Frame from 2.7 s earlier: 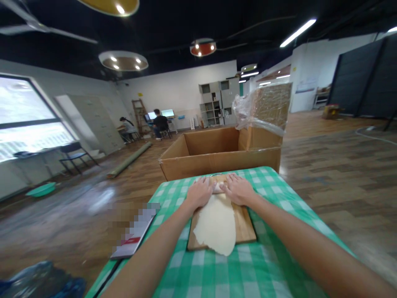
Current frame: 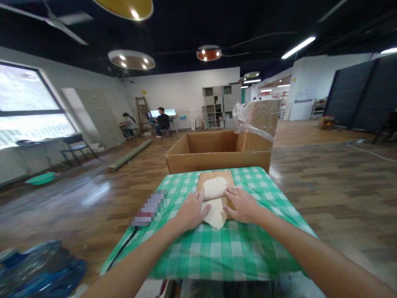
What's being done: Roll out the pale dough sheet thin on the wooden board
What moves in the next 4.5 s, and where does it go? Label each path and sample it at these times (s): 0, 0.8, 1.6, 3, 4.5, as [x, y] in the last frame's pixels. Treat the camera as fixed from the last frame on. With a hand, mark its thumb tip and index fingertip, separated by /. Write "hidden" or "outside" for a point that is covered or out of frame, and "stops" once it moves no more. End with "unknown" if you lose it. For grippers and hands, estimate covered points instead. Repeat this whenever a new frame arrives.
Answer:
wooden rolling pin: [213, 196] [211, 181] [210, 192] [215, 181] [223, 169]
left hand: [210, 205]/[206, 192] [207, 177]/[209, 175] [203, 188]/[203, 185] [210, 171]/[211, 169] unknown
right hand: [224, 208]/[224, 192] [214, 176]/[216, 175] [207, 206]/[216, 187] [220, 185]/[225, 187] [230, 178]/[233, 179]

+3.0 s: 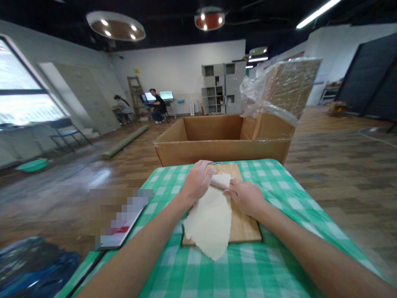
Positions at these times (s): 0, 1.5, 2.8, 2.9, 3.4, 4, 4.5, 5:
wooden rolling pin: [220, 184] [230, 165] [234, 161] [234, 161] [231, 162] [228, 163] [226, 165] [220, 182]
pale dough sheet: [211, 217] hidden [212, 200] [213, 206] [228, 216] [216, 217] [217, 210] [217, 210]
right hand: [227, 189]/[232, 191] [241, 179]/[244, 179] [244, 175]/[246, 175] [244, 176]/[246, 175] [242, 178]/[244, 178] [241, 178]/[243, 177] [239, 180]/[241, 179] [232, 185]/[231, 182]

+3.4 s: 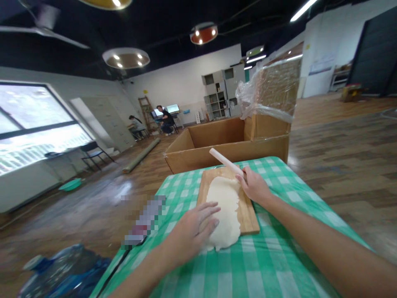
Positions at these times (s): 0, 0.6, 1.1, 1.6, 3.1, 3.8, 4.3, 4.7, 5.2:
wooden rolling pin: [228, 164] [225, 165] [223, 167] [220, 183] [219, 181] [219, 174] [220, 174] [221, 182] [224, 179]
left hand: [218, 226]/[225, 219] [226, 185]/[219, 181] [213, 169]/[211, 171] [212, 178]/[212, 173] [212, 185]/[210, 178] [212, 170]/[214, 167] [213, 172]/[214, 171] [214, 184]/[213, 179] [217, 176]/[218, 174]
right hand: [238, 177]/[241, 177] [237, 177]/[240, 177] [236, 179]/[239, 179] [229, 185]/[230, 182] [228, 180]/[230, 170] [224, 166]/[226, 165] unknown

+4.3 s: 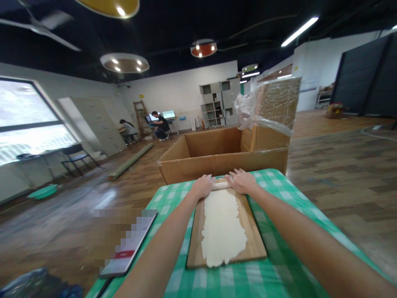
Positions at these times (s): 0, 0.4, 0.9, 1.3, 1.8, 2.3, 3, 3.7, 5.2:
wooden rolling pin: [220, 185] [223, 196] [225, 191] [225, 183] [225, 191] [226, 197] [221, 183] [222, 191] [219, 202]
left hand: [213, 183]/[214, 182] [216, 198]/[214, 191] [219, 189]/[219, 186] [219, 179]/[221, 177] [219, 188]/[217, 181] [219, 202]/[214, 190] [214, 179]/[218, 175] [216, 195]/[215, 194] [218, 210]/[212, 194]

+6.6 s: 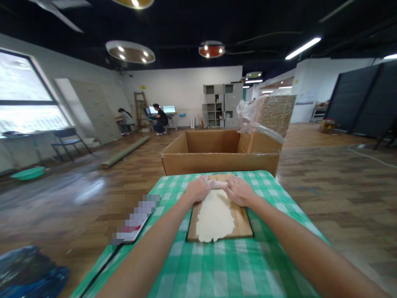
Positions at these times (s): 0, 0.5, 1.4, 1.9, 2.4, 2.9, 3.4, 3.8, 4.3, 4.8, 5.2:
wooden rolling pin: [218, 185] [218, 198] [217, 181] [216, 185] [215, 198] [214, 185] [213, 181] [216, 190] [219, 198] [220, 183] [220, 184]
left hand: [214, 182]/[210, 183] [216, 210]/[209, 192] [213, 177]/[211, 178] [212, 185]/[210, 185] [207, 209]/[203, 194] [205, 185]/[205, 183] [206, 177]/[206, 175] [207, 191]/[205, 185] [210, 199]/[208, 189] [217, 177]/[217, 174] [215, 178]/[215, 176]
right hand: [223, 187]/[227, 183] [228, 211]/[231, 192] [220, 177]/[222, 176] [221, 190]/[225, 181] [230, 222]/[228, 194] [220, 187]/[221, 178] [219, 176]/[219, 174] [220, 196]/[227, 182] [223, 213]/[230, 195] [226, 179]/[226, 175] [226, 179]/[227, 176]

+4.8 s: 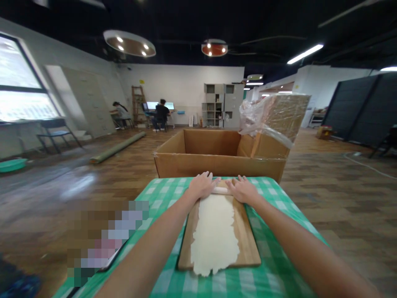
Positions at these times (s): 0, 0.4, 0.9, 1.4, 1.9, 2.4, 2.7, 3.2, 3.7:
wooden rolling pin: [220, 190] [220, 192] [223, 217] [222, 206] [217, 192] [223, 204] [229, 224] [220, 222] [216, 194]
left hand: [217, 183]/[217, 180] [215, 185]/[215, 182] [212, 228]/[210, 209] [210, 204]/[210, 199] [207, 184]/[210, 178] [216, 203]/[211, 197] [216, 221]/[211, 204] [211, 230]/[207, 206] [208, 187]/[212, 183]
right hand: [228, 187]/[228, 182] [228, 187]/[229, 182] [238, 231]/[238, 205] [235, 213]/[234, 195] [226, 183]/[227, 181] [236, 209]/[235, 195] [246, 248]/[244, 218] [231, 242]/[239, 211] [224, 186]/[223, 183]

